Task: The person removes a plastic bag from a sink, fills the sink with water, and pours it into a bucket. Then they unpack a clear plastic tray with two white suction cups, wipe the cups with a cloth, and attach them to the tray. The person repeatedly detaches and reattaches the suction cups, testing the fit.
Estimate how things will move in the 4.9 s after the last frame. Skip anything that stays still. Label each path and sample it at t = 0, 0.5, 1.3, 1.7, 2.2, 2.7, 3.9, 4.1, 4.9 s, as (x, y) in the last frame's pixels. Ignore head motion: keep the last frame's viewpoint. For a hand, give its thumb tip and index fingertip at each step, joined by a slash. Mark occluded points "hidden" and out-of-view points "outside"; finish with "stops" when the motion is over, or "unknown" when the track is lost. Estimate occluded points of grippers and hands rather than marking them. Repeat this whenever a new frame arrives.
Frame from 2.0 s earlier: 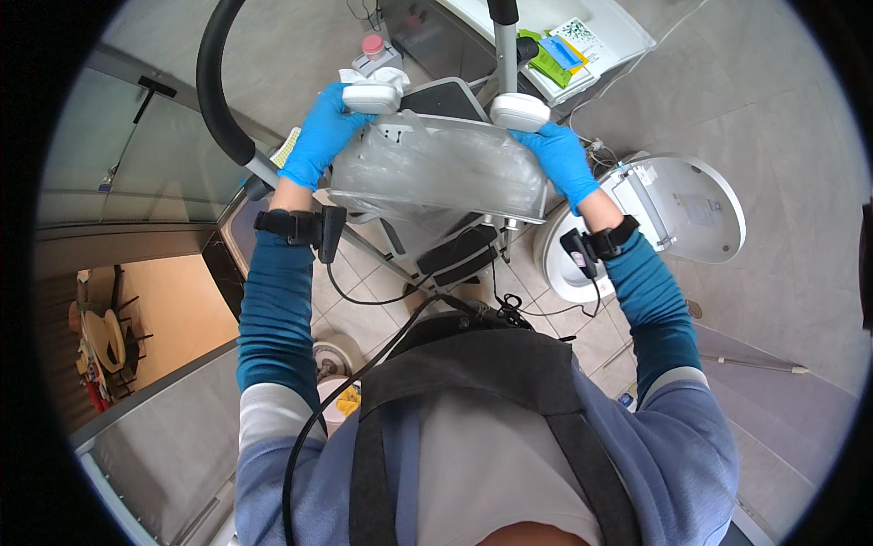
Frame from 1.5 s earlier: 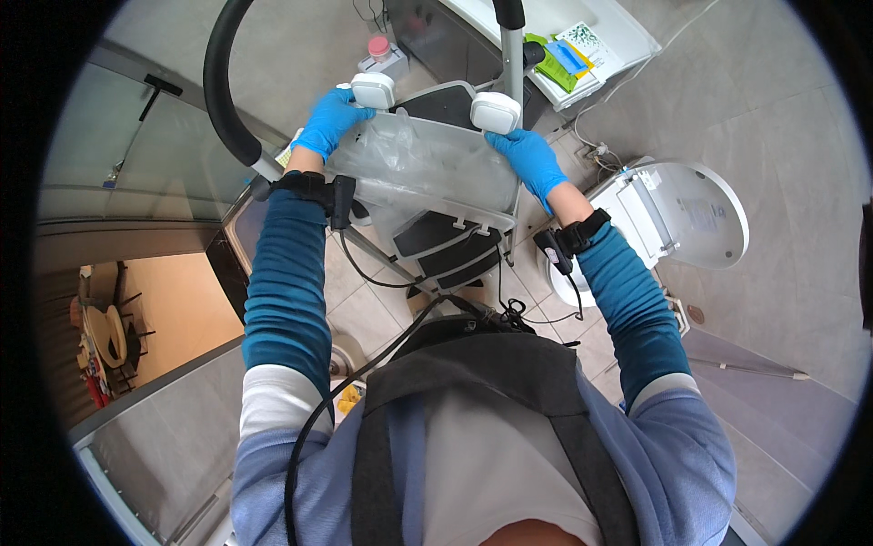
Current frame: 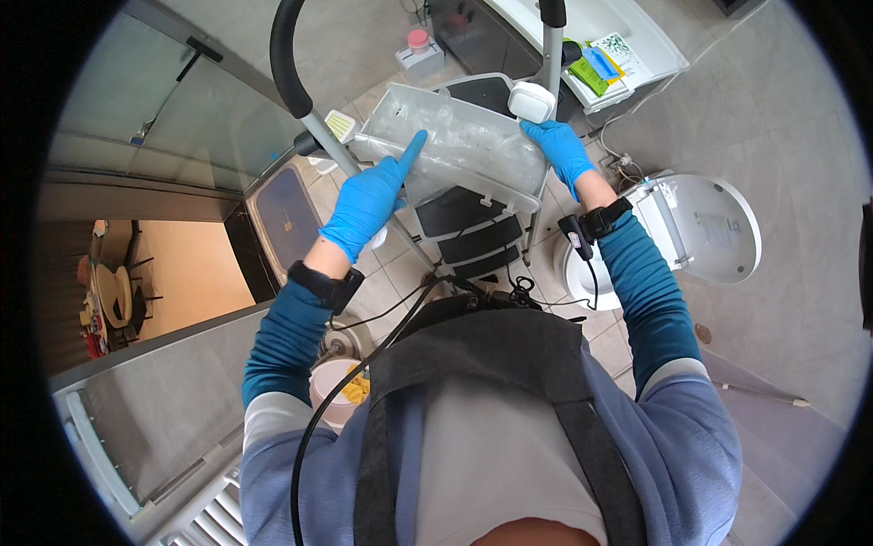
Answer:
translucent plastic tray with crumpled plastic film: (453, 146) (459, 142) (474, 149) stops
white suction cup with hook: (532, 102) (526, 102) (533, 102) (533, 102) (508, 104) (488, 106) (532, 108) (539, 89) (518, 110)
white wiping cloth: hidden hidden (461, 166) (557, 105) (502, 93) (506, 114) (560, 88) (575, 82) (536, 66)
left hand: (397, 190)/(423, 138) (420, 123)/(428, 116) (479, 98)/(479, 73) (498, 127)/(488, 77) (496, 126)/(498, 90) (499, 118)/(500, 98) (541, 130)/(525, 80) (545, 117)/(531, 66) (513, 140)/(496, 90)
right hand: (521, 128)/(525, 127) (519, 124)/(522, 130) (537, 159)/(544, 137) (568, 113)/(567, 97) (517, 108)/(497, 83) (517, 120)/(495, 100) (562, 89)/(543, 87) (583, 85)/(561, 78) (550, 83)/(538, 40)

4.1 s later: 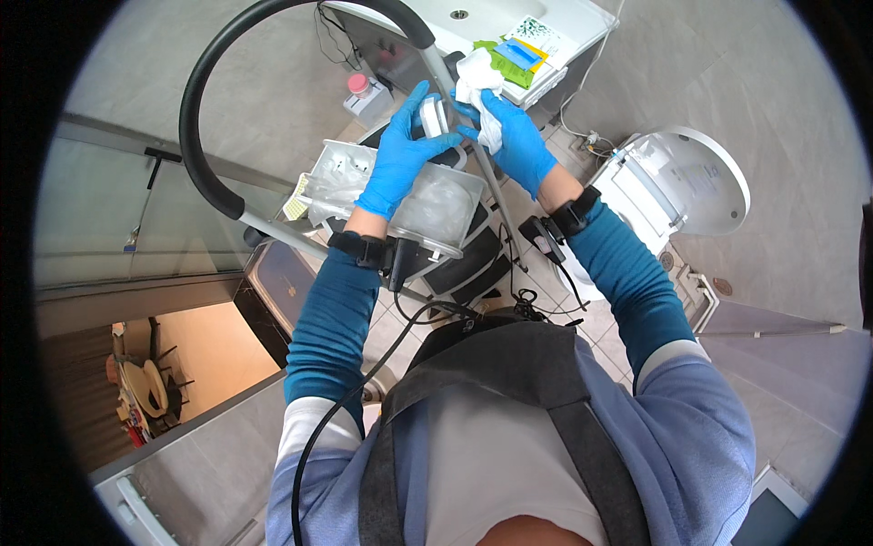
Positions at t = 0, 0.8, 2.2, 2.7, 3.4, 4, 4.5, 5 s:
white suction cup with hook: (434, 117) (402, 158) (252, 306) (241, 376) (214, 426) (188, 418) (152, 351) (138, 279)
white wiping cloth: (479, 90) (406, 105) (277, 282) (228, 362) (208, 408) (222, 368) (187, 321) (178, 242)
left hand: (456, 140)/(431, 91) (417, 182)/(392, 136) (249, 292)/(270, 243) (228, 355)/(242, 318) (205, 406)/(213, 381) (189, 410)/(185, 375) (164, 344)/(158, 317) (162, 274)/(144, 261)
right hand: (485, 91)/(465, 91) (424, 116)/(400, 76) (303, 283)/(277, 273) (240, 362)/(225, 356) (223, 413)/(210, 406) (210, 364)/(210, 352) (178, 311)/(180, 312) (175, 232)/(174, 237)

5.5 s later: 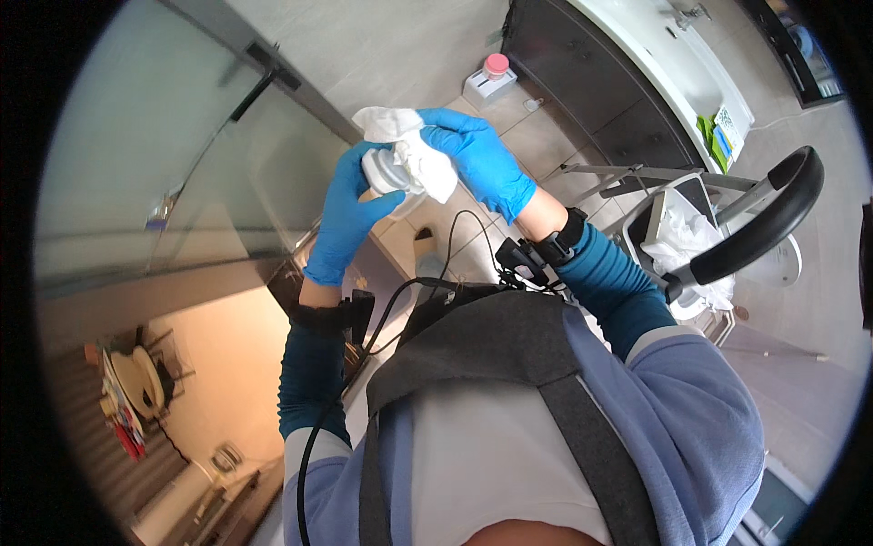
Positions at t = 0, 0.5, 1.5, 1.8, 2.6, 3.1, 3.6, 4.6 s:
white suction cup with hook: (532, 104) (532, 104) (532, 104) (532, 104) (532, 123) (537, 129) (524, 110) (527, 25)
white suction cup with hook: (386, 172) (345, 92) (456, 26) (447, 34) (443, 59) (442, 66) (449, 62) (499, 18)
white wiping cloth: (412, 147) (518, 70) (542, 117) (533, 136) (521, 142) (524, 138) (529, 133) (563, 18)
left hand: (397, 194)/(375, 144) (342, 91)/(353, 71) (458, 20)/(458, 22) (450, 28)/(448, 31) (450, 56)/(440, 59) (448, 62)/(438, 65) (454, 55)/(456, 61) (514, 13)/(516, 13)
right hand: (426, 132)/(411, 122) (536, 51)/(522, 50) (550, 111)/(546, 103) (535, 125)/(533, 127) (520, 131)/(522, 121) (522, 136)/(526, 132) (520, 125)/(515, 122) (564, 16)/(564, 9)

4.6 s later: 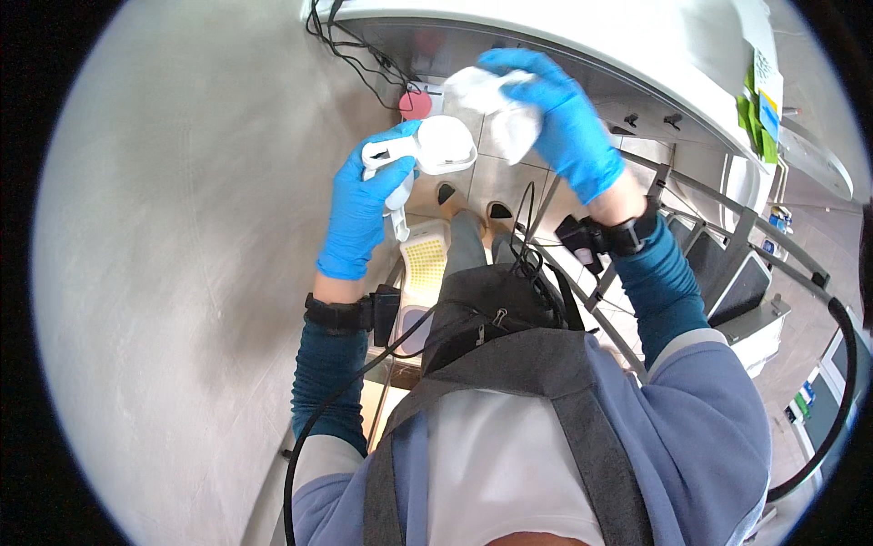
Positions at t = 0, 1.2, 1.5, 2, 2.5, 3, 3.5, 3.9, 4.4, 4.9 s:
white suction cup with hook: (439, 145) (501, 115) (576, 173) (668, 302) (700, 368) (693, 411) (695, 372) (731, 336) (760, 341) (740, 382)
white suction cup with hook: (396, 195) (380, 225) (446, 270) (549, 339) (619, 385) (620, 440) (633, 390) (686, 327) (723, 296) (707, 311)
white wiping cloth: (499, 106) (571, 158) (657, 146) (639, 252) (741, 342) (672, 414) (721, 336) (761, 273) stops
left hand: (404, 160)/(402, 133) (434, 132)/(443, 55) (521, 177)/(540, 85) (614, 231)/(622, 184) (682, 378)/(723, 325) (669, 423)/(702, 413) (683, 376)/(713, 355) (726, 322)/(748, 295) (756, 301)/(770, 284) (730, 327)/(741, 313)
right hand: (497, 101)/(483, 69) (570, 185)/(580, 140) (629, 190)/(665, 120) (624, 297)/(637, 254) (724, 383)/(737, 323) (672, 436)/(694, 389) (710, 348)/(737, 330) (756, 278)/(772, 273) (734, 334)/(739, 321) (698, 362)/(749, 345)

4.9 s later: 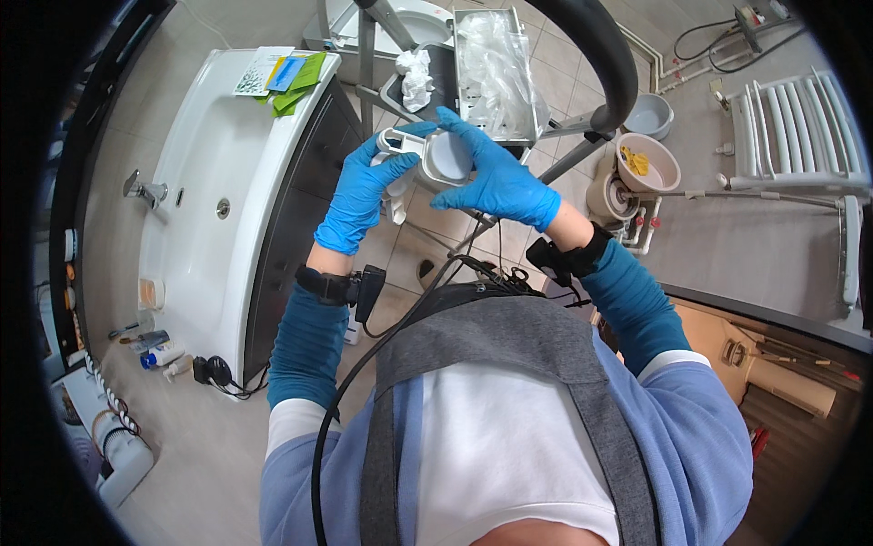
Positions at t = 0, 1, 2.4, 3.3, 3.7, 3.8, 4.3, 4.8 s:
translucent plastic tray with crumpled plastic film: (494, 76) (500, 64) (391, 174) (672, 205) (705, 175) (711, 164) (737, 122) (713, 80)
white suction cup with hook: (442, 157) (635, 204) (688, 160) (700, 177) (746, 189) (759, 188) (763, 171) (744, 136)
white suction cup with hook: (397, 191) (479, 184) (357, 321) (550, 257) (613, 147) (615, 120) (675, 126) (678, 83)
left hand: (413, 157)/(412, 132) (472, 136)/(482, 152) (333, 287)/(340, 276) (565, 223)/(551, 206) (630, 116)/(616, 109) (634, 90)/(617, 87) (690, 99)/(680, 105) (692, 69)/(685, 71)
right hand: (438, 201)/(445, 113) (641, 234)/(616, 188) (715, 161)/(660, 144) (705, 175)/(682, 169) (744, 185)/(736, 175) (758, 185)/(749, 175) (762, 159)/(757, 155) (740, 123)/(736, 121)

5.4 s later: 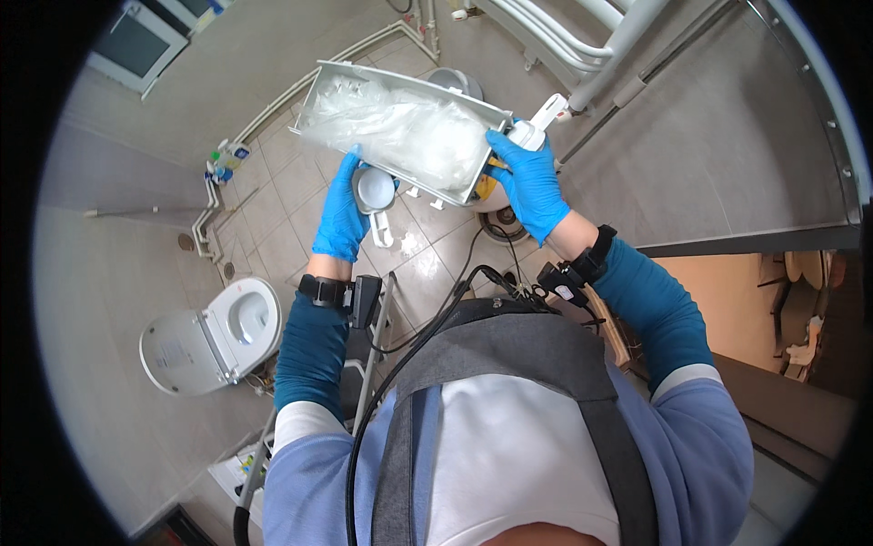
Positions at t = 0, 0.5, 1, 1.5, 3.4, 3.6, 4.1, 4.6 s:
translucent plastic tray with crumpled plastic film: (398, 130) (410, 127) (439, 110) hidden (448, 100) (448, 99) (446, 101) (435, 88)
white suction cup with hook: (527, 135) (571, 136) (596, 134) (592, 116) (526, 68) (509, 68) (520, 61) (503, 76)
white suction cup with hook: (375, 191) (357, 173) (385, 152) hidden (394, 129) stops
left hand: (354, 153)/(374, 148) (344, 124)/(362, 125) (373, 103)/(388, 107) unknown
right hand: (493, 136)/(500, 124) (582, 111)/(540, 125) (605, 107)/(564, 119) (583, 136)/(569, 88) (529, 85)/(521, 63) (511, 82)/(509, 73) (522, 70)/(510, 62) (499, 111)/(502, 68)

